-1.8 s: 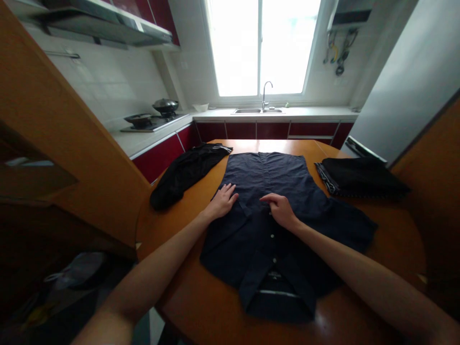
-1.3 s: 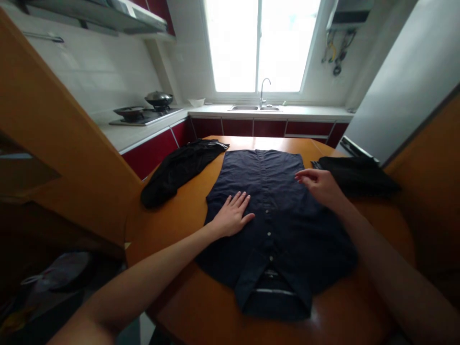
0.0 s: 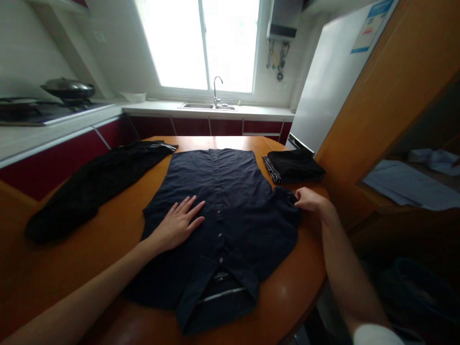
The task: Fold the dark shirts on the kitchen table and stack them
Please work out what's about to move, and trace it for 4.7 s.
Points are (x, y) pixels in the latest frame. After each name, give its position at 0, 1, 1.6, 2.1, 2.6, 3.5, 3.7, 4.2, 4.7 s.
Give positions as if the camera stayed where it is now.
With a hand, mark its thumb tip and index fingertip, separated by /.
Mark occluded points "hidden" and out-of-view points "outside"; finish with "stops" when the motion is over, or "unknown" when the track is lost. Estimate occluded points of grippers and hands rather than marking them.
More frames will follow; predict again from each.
left hand: (201, 218)/(204, 203) (254, 201)/(252, 195) (248, 217)/(258, 202) (288, 244)/(284, 246) (263, 188)/(265, 186) (274, 194)/(272, 193) (274, 189)/(271, 187) (283, 242)/(291, 217) (289, 283)/(313, 259)
right hand: (298, 208)/(297, 203) (267, 179)/(263, 179) (269, 191)/(269, 194) (269, 191)/(271, 193) (272, 186)/(271, 191) (274, 191)/(276, 194) stops

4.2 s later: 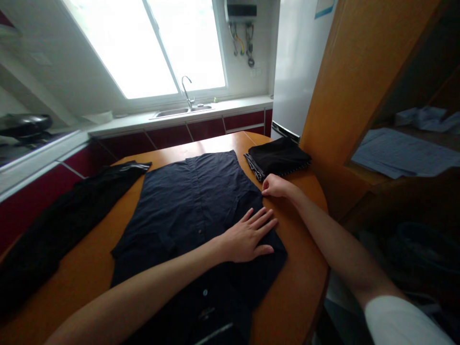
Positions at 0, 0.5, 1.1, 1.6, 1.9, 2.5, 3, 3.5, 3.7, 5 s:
left hand: (275, 253)/(280, 222) (284, 310)/(307, 272) (268, 224)/(267, 201) (274, 265)/(293, 248) (273, 232)/(275, 207) (273, 235)/(278, 217) (264, 213)/(271, 206) (268, 223)/(266, 202) (268, 223)/(266, 203) (267, 224)/(269, 206)

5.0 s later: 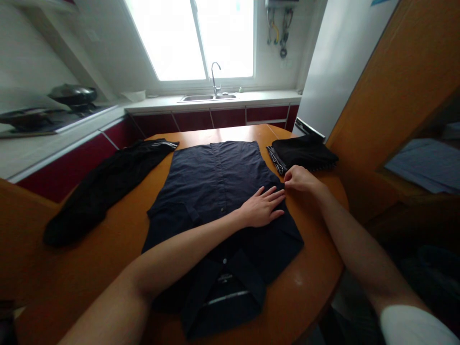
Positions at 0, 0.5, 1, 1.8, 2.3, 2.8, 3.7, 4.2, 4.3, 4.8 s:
left hand: (284, 213)/(288, 197) (285, 214)/(282, 192) (286, 208)/(284, 190) (288, 214)/(292, 194) (295, 245)/(315, 229) (295, 225)/(310, 212) (290, 224)/(292, 201) (289, 230)/(296, 206) (289, 231)/(297, 207) (289, 235)/(300, 212)
right hand: (286, 184)/(283, 184) (282, 179)/(288, 186) (285, 178)/(289, 183) (284, 178)/(288, 185) (282, 177)/(287, 184) (282, 176)/(287, 183) (282, 177)/(287, 183) (278, 185)/(285, 186) (279, 183)/(285, 185) (276, 186)/(284, 185)

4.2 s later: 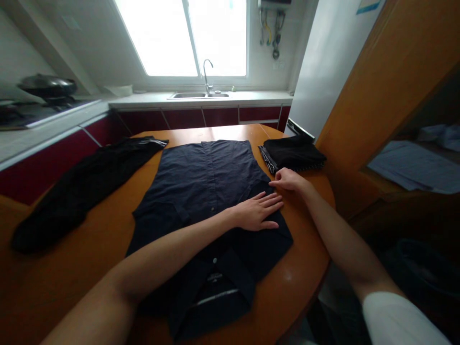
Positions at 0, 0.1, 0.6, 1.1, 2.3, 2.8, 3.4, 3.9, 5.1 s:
left hand: (279, 228)/(286, 204) (279, 229)/(287, 206) (279, 232)/(290, 210) (263, 192)/(278, 185) (185, 203)/(183, 191) (185, 202)/(183, 191) (185, 202)/(184, 191) (172, 196)/(174, 185) (174, 233)/(182, 211)
right hand: (269, 184)/(277, 185) (271, 182)/(277, 184) (267, 185)/(276, 184) (274, 172)/(273, 178) (231, 200)/(238, 182) (246, 186)/(257, 175) (247, 185)/(255, 175) (249, 185)/(251, 176) (250, 239)/(249, 213)

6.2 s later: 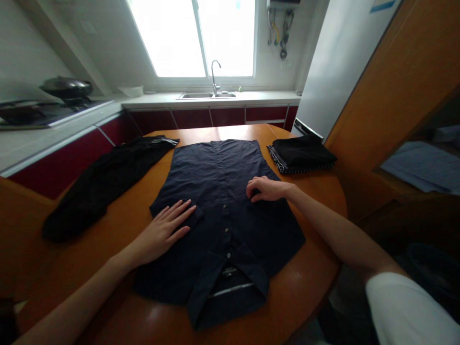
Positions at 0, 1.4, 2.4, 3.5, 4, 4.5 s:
right hand: (252, 202)/(251, 201) (267, 200)/(272, 184) (268, 206)/(265, 189) (270, 199)/(269, 183) unknown

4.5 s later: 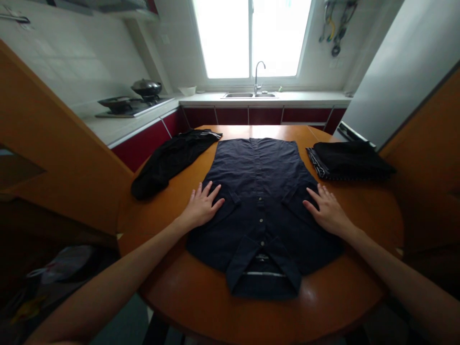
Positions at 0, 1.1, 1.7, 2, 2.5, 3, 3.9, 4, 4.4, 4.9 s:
left hand: (224, 199)/(219, 186) (230, 204)/(235, 190) (224, 201)/(224, 187) (224, 201)/(223, 187) (234, 213)/(240, 196) (235, 221)/(244, 200) (236, 301)/(257, 251) (235, 290)/(256, 252) (241, 254)/(246, 253) (243, 227)/(241, 227)
right hand: (305, 201)/(308, 188) (298, 210)/(295, 194) (307, 198)/(310, 189) (308, 197)/(314, 188) (299, 208)/(299, 192) unknown

